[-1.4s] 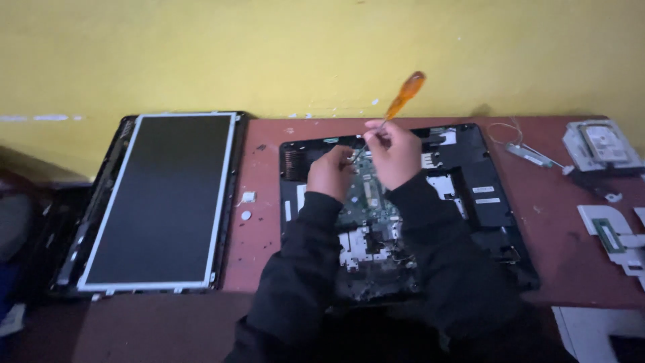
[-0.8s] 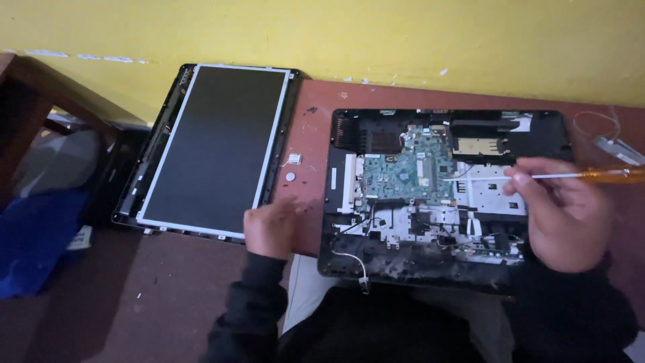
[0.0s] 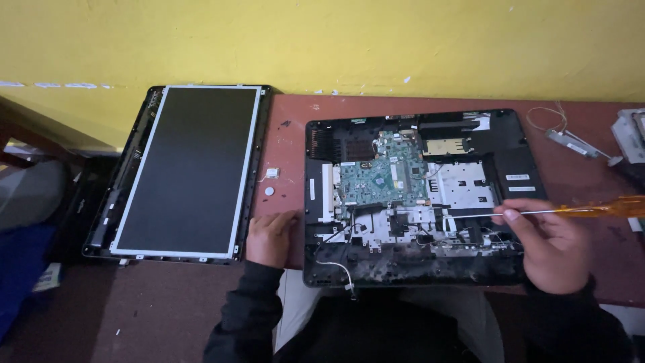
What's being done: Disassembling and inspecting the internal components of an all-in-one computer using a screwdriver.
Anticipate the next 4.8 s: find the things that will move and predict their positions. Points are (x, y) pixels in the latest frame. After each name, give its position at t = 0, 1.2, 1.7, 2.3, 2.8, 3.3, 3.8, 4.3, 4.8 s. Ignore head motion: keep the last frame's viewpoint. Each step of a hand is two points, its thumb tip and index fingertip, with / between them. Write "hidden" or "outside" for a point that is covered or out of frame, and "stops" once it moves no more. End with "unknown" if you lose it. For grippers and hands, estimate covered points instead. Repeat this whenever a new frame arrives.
orange-handled screwdriver: (562, 211) (429, 138) (437, 177) (440, 184) (452, 194) (453, 195) (449, 193) (437, 165) (427, 175)
left hand: (290, 219)/(294, 212) (290, 223)/(291, 218) (294, 226)/(297, 218) (312, 244)/(302, 208) (311, 246)/(302, 208) (312, 243)/(306, 211) stops
right hand: (509, 213)/(505, 204) (415, 148)/(405, 155) (439, 186)/(429, 191) (437, 193)/(431, 187) (444, 198)/(435, 191) (443, 195)/(428, 191) (442, 197)/(435, 192) (423, 179)/(417, 177) (415, 184)/(417, 180)

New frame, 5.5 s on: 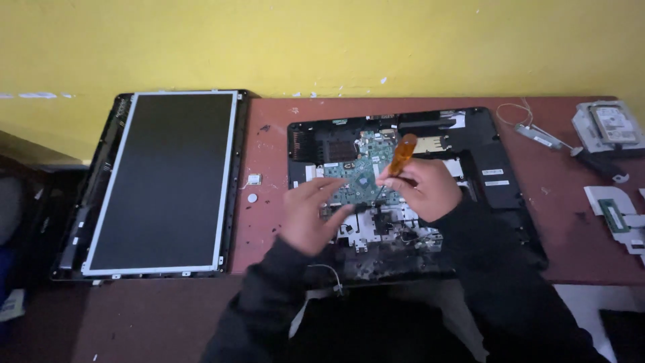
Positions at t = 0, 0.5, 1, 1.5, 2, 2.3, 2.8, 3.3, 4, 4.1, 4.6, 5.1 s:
orange-handled screwdriver: (393, 169) (398, 168) (400, 165) (394, 159) (398, 160) (397, 163) (403, 163) (414, 163) (526, 180) (527, 184) (546, 197) (519, 184)
left hand: (354, 206)/(348, 182) (390, 199)/(383, 202) (390, 202)/(383, 195) (386, 193)/(385, 184) (387, 197)/(380, 189) (386, 194)/(390, 186) (391, 198)/(387, 180) (380, 206)/(382, 187) (268, 211)/(273, 202) (273, 223)/(279, 218) (278, 223)/(284, 217) (277, 226)/(284, 220)
right hand: (385, 178)/(383, 176) (377, 179)/(399, 131) (381, 167)/(378, 140) (380, 177)/(381, 175) (382, 177)/(383, 174) (381, 178)/(382, 175) (388, 176)/(383, 168) (395, 176)/(392, 168) (478, 184)/(479, 177) (486, 183)/(489, 181) (504, 195)/(505, 193) (468, 187)/(470, 186)

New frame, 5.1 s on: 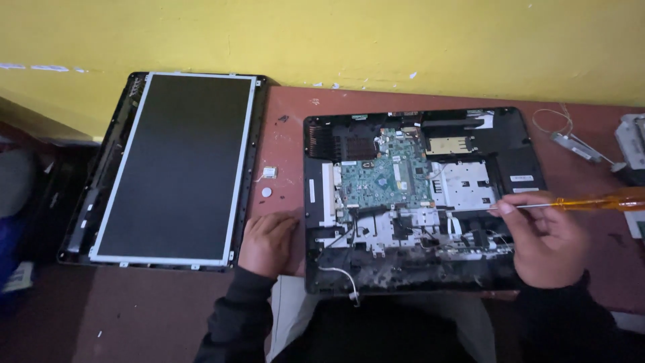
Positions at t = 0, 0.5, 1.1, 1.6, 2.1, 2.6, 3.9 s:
orange-handled screwdriver: (560, 205) (499, 184) (443, 179) (412, 205) (402, 209) (401, 210) (364, 193)
left hand: (289, 226)/(296, 220) (297, 229)/(295, 223) (300, 233)/(298, 221) (295, 233)/(294, 225) (294, 231)/(293, 226) (293, 231)/(292, 225) (342, 246)/(344, 266)
right hand: (501, 202)/(503, 201) (464, 186)/(460, 187) (420, 201)/(414, 204) (375, 212)/(373, 211) (370, 215)/(369, 215) (372, 215)/(372, 216) (407, 218)/(422, 169)

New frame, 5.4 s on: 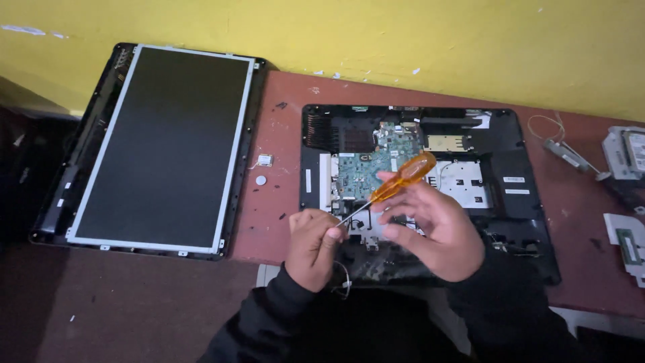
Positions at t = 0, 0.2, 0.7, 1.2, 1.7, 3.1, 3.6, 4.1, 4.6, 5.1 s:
orange-handled screwdriver: (377, 198) (389, 183) (396, 156) (393, 154) (388, 152) (355, 150) (360, 144) (368, 146) (372, 153) (402, 155)
left hand: (336, 229)/(346, 242) (340, 222)/(349, 216) (346, 233)/(324, 185) (346, 230)/(326, 183) (344, 228)/(324, 181) (359, 175)/(351, 162) (351, 177)/(354, 173) (357, 179)/(349, 171) (346, 180)/(348, 165) (337, 191)/(337, 183)
right hand: (383, 228)/(382, 179) (392, 191)/(383, 176) (391, 157)/(404, 140) (390, 157)/(400, 142) (385, 159)/(395, 142) (339, 164)/(342, 160) (348, 163)/(349, 158) (354, 163)/(346, 151) (355, 164)/(349, 156) (369, 163)/(361, 155)

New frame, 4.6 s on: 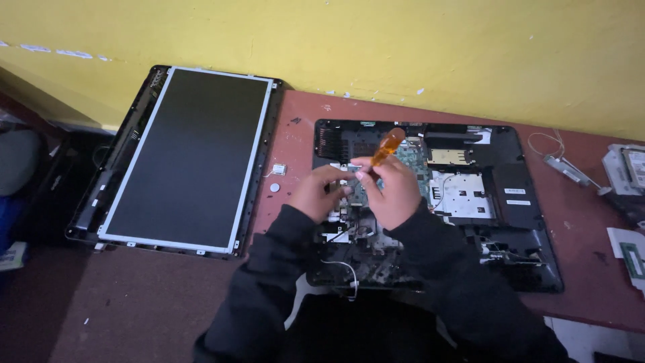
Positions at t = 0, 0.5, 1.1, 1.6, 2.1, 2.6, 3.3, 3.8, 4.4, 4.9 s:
orange-handled screwdriver: (376, 160) (402, 160) (412, 156) (423, 160) (404, 169) (387, 177) (359, 180) (359, 182) (350, 174) (362, 177)
left hand: (352, 188)/(355, 174) (344, 197)/(344, 190) (297, 197)/(294, 192) (294, 219)/(290, 213) (292, 221)/(288, 214) (291, 222)/(288, 213) (349, 215)/(349, 204) (353, 211)/(349, 205) (353, 212)/(341, 203) (355, 213)/(347, 197)
right hand: (361, 171)/(355, 163) (372, 166)/(365, 159) (378, 165)/(373, 159) (391, 168)/(387, 163) (378, 178)/(374, 177) (365, 191)/(364, 190) (345, 193)/(345, 189) (343, 183)/(354, 175) (344, 192)/(343, 191) (345, 192)/(343, 189)

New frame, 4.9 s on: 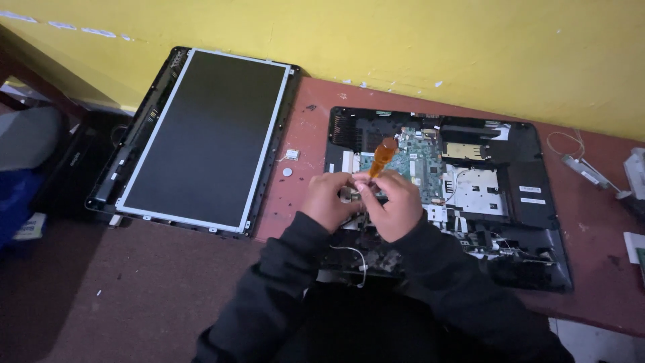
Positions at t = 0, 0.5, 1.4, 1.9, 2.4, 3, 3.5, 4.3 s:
orange-handled screwdriver: (376, 168) (378, 170) (394, 169) (414, 171) (405, 168) (501, 194) (601, 260) (605, 284)
left hand: (366, 205)/(359, 188) (371, 210)/(367, 191) (356, 190)/(352, 187) (351, 206)/(349, 203) (347, 209)/(340, 206) (293, 211)/(289, 208) (297, 213)/(288, 202) (305, 235)/(283, 211)
right hand: (358, 182)/(356, 180) (362, 185)/(357, 175) (373, 180)/(367, 170) (380, 180)/(375, 172) (372, 181)/(367, 172) (450, 203)/(448, 192) (596, 248)/(598, 233) (577, 276)/(589, 270)

